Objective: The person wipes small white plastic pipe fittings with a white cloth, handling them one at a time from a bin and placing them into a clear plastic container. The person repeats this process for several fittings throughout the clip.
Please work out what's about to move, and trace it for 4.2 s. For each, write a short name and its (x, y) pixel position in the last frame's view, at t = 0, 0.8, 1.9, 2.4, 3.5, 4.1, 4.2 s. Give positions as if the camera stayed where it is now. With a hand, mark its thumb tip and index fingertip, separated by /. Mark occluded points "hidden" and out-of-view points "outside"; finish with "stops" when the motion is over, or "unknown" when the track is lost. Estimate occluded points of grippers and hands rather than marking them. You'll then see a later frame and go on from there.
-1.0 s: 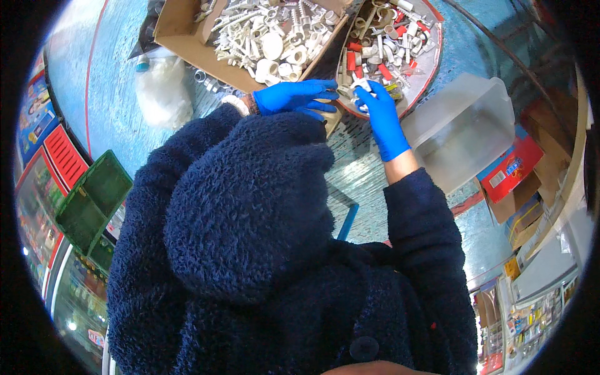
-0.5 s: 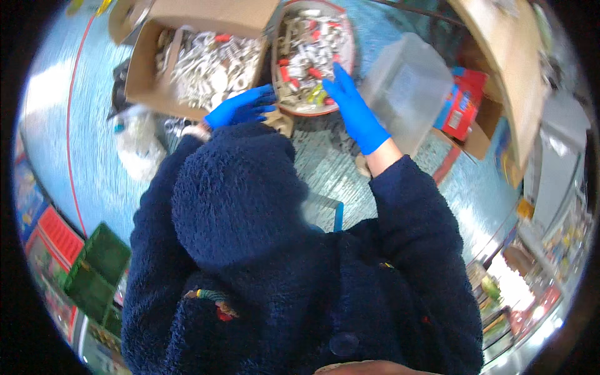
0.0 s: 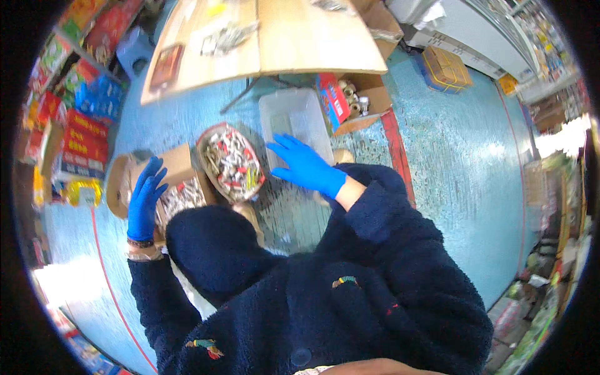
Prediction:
left hand: (147, 180)/(153, 162) (306, 143)/(300, 141) (278, 171)/(270, 178) (301, 166)/(292, 164) (333, 194)/(336, 188) (330, 203)/(331, 195) (332, 202)/(333, 193)
right hand: (273, 171)/(270, 141) (274, 120)/(268, 112) (262, 174)/(258, 166) (262, 175)/(257, 166) (259, 178)/(256, 168) (260, 180)/(258, 172) (258, 181)/(256, 173)

